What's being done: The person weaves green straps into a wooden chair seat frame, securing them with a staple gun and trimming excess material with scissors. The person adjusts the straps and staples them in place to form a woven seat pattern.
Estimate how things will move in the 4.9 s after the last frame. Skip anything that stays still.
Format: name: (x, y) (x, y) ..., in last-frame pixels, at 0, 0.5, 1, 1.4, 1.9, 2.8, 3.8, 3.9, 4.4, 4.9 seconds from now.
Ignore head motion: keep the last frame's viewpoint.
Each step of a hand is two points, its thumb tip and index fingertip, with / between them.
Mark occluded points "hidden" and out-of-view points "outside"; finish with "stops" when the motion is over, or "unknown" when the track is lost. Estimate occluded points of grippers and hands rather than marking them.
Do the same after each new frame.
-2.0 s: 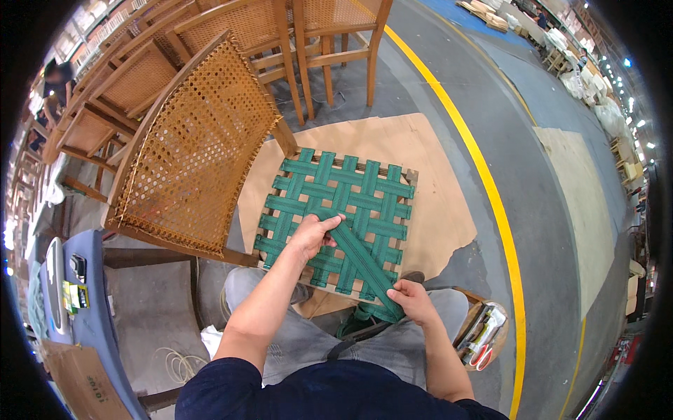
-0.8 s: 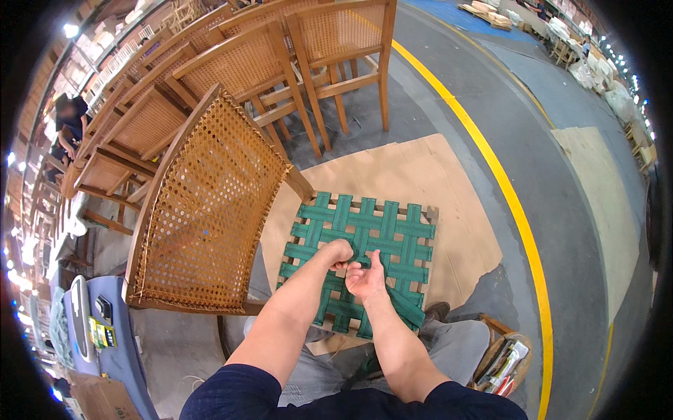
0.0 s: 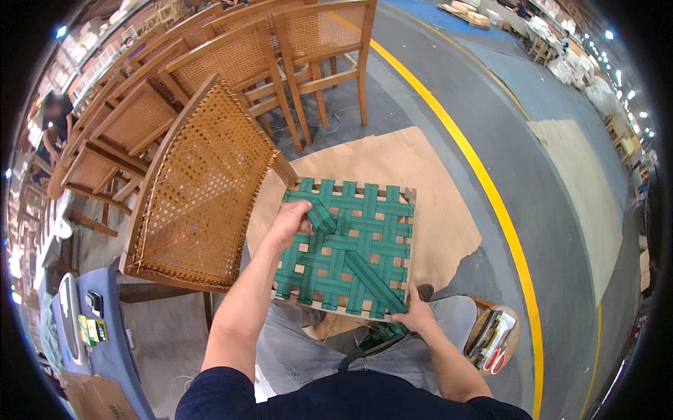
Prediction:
long green webbing strap: (370, 278) (360, 278) (353, 281) (356, 278) (357, 268) (358, 266) (371, 284) (370, 285) (363, 273) (362, 273)
gray pneumatic staple gun: (490, 336) (490, 336) (490, 336) hidden hidden hidden (494, 339) (500, 342) (320, 177) (273, 177)
left hand: (309, 202)/(312, 214) (321, 236)/(320, 226) (308, 231)/(311, 234) (322, 241)/(317, 231) (290, 209)/(288, 204) (307, 203)/(304, 200) (307, 205)/(300, 198) (309, 208)/(300, 200) (313, 204)/(302, 192) unknown
right hand: (393, 318)/(413, 282) (332, 233)/(334, 227) (322, 232)/(321, 225) (325, 231)/(323, 227) (313, 209)/(315, 208) (304, 187)/(309, 184) (493, 338)/(504, 331) (501, 334)/(514, 322) (345, 175)/(353, 174) (299, 177)/(307, 179)

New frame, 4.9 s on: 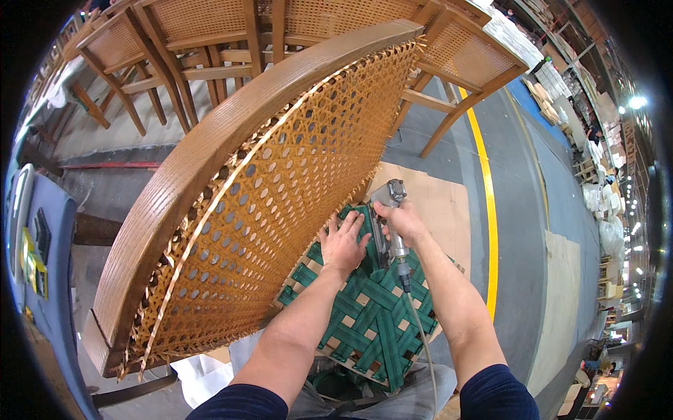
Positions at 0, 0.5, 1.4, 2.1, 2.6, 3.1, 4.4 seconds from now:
wooden chair with cane back and green webbed seat: (349, 289) (349, 289) (349, 289) (349, 289) (349, 289) (360, 235) (368, 235)
long green webbing strap: (388, 338) (387, 338) (387, 340) (391, 339) (384, 320) (384, 320) (374, 344)
gray pneumatic staple gun: (390, 223) (384, 225) (382, 229) (436, 257) (516, 384) (465, 410) (448, 416)
right hand: (375, 204)/(378, 208) (369, 210)/(374, 217) (367, 213)/(373, 222) (426, 234)/(427, 235) (515, 362)/(508, 364) (485, 400)/(478, 398) (392, 319)/(375, 321)

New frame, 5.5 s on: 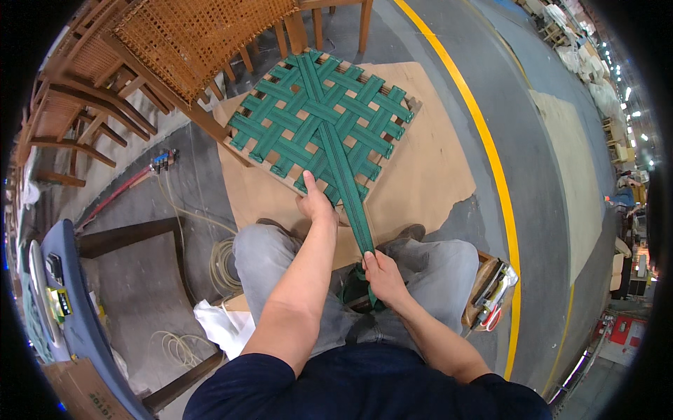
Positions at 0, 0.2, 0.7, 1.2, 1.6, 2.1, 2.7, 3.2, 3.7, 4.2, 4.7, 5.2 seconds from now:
long green webbing strap: (349, 194) (349, 196) (345, 198) (340, 197) (328, 196) (331, 206) (349, 191) (354, 185) (351, 177) (343, 200) (335, 202) (336, 202)
gray pneumatic staple gun: (492, 292) (492, 292) (492, 292) (492, 292) (492, 292) (490, 288) (448, 220) (375, 215) (369, 218) (397, 224) (374, 215) (367, 217)
left hand: (305, 170)/(310, 183) (305, 171)/(308, 189) (305, 171)/(308, 187) (357, 228)/(339, 237) (342, 221)/(325, 232) (344, 224)/(328, 233) (344, 231)/(340, 228) (349, 232)/(347, 220) (350, 231)/(349, 227) (348, 202)/(349, 211) (339, 160)/(343, 168) (337, 160)/(343, 168)
right hand: (366, 252)/(365, 266) (363, 253)/(363, 269) (356, 247)/(358, 257) (348, 239)/(347, 241) (372, 231)/(367, 224) (491, 287)/(505, 287) (443, 202)/(446, 206) (359, 205)/(365, 204) (352, 210)/(358, 212) (384, 213)/(386, 214) (359, 208)/(366, 211) (353, 212)/(360, 215)

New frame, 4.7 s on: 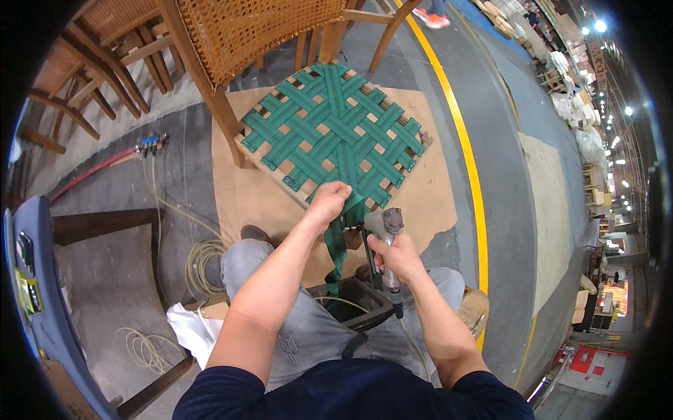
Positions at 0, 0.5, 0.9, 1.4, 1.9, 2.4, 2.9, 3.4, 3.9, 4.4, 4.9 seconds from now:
long green webbing strap: (339, 226) (339, 226) (330, 230) (349, 242) stops
gray pneumatic staple gun: (384, 247) (377, 248) (405, 250) (425, 279) (428, 306) (470, 275) (470, 276) (453, 285) (473, 292) (458, 284) (452, 287)
silver strip of staples: hidden hidden hidden hidden hidden hidden (151, 386) (420, 306) (525, 301) (480, 273) hidden
left hand: (351, 185)/(352, 194) (348, 185)/(352, 193) (343, 189)/(341, 192) (388, 277)/(411, 284) (425, 356)/(428, 318) (279, 304)/(272, 286) (48, 325)/(48, 329) (358, 303)/(366, 283) (480, 301)/(484, 284) (426, 352)/(418, 328) (447, 305)/(445, 284)
right hand: (368, 237)/(373, 240) (361, 240)/(366, 244) (405, 225)/(400, 232) (452, 253)/(423, 261) (451, 271)/(417, 279) (488, 248)/(471, 251) (491, 248)/(472, 254) (480, 259)/(457, 258) (483, 269)/(467, 259) (480, 263)/(456, 258) (462, 279)/(437, 272)

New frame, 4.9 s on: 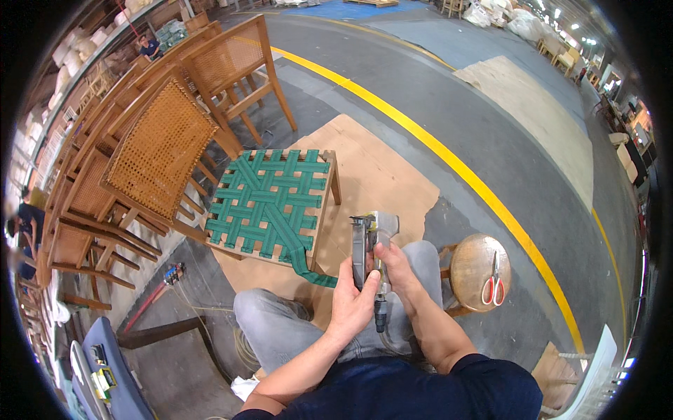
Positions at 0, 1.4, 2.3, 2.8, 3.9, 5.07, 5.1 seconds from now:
long green webbing strap: (301, 267) (301, 267) (301, 267) (301, 267) (301, 267) (318, 287) (319, 288)
gray pneumatic staple gun: (373, 255) (419, 237) (427, 232) (445, 240) (394, 248) (472, 266) (472, 266)
left hand: (375, 272)/(365, 256) (411, 284)/(398, 252) (402, 303)/(394, 271) (407, 326)/(400, 288) (367, 269)/(359, 241) (312, 266)/(318, 273) (314, 269)/(319, 274)
right hand: (379, 243)/(367, 250) (445, 222)/(416, 240) (451, 214)/(427, 227) (475, 223)/(439, 220) (406, 233)/(393, 237) (488, 285)/(498, 280) (488, 292)/(499, 284)

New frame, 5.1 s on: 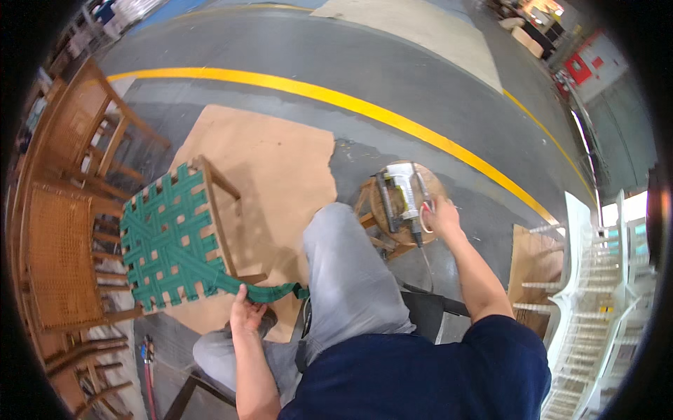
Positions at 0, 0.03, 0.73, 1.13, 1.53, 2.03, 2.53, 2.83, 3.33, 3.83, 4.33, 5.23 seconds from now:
wooden chair with cane back and green webbed seat: (153, 241) (153, 242) (151, 240) (151, 240) (151, 240) (151, 240) (154, 243) (154, 246) (171, 224) (186, 236) (198, 233) (178, 246)
long green webbing strap: (258, 293) (259, 294) (217, 299) (209, 301) (227, 271) (257, 283) (254, 280) (243, 280) (223, 321) (220, 361) (177, 403) (198, 333)
red-handled scissors: (427, 204) (425, 203) (252, 241) (232, 257) (287, 191) (434, 203) (433, 205) stops
left hand: (240, 278)/(250, 279) (243, 280)/(252, 280) (194, 275)/(202, 272) (199, 274)/(207, 272) (228, 278)/(236, 271) (240, 268)/(246, 265) (237, 281)/(243, 271) (233, 282)/(238, 273) (200, 323)/(199, 316) (201, 359)/(200, 347) outside/(123, 411) (143, 323)/(133, 310)
right hand: (425, 206)/(433, 196) (428, 212)/(436, 200) (274, 251)/(261, 229) (248, 258)/(232, 249) (298, 196)/(290, 177) (433, 213)/(441, 201) (258, 170)/(262, 171) (201, 181)/(205, 186) (246, 237)/(250, 238) (257, 253)/(267, 234) (254, 238)/(261, 222) (280, 347)/(283, 346)

